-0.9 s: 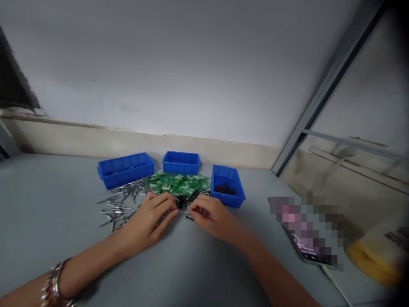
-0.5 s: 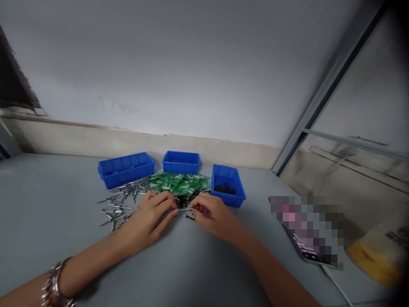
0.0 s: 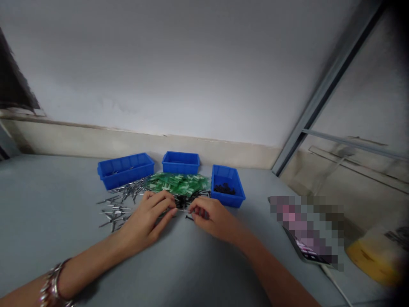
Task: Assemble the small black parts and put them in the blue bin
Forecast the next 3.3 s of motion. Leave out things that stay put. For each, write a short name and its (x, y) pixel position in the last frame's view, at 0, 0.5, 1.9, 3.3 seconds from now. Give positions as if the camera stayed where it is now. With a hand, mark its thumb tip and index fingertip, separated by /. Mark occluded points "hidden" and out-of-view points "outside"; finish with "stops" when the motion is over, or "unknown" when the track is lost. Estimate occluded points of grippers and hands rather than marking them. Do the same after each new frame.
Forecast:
thin silver metal rod: (182, 210) (183, 210) (184, 210) (170, 195)
left hand: (174, 210)/(177, 211) (173, 210)/(176, 211) (174, 210)/(178, 212) (164, 195)/(166, 195)

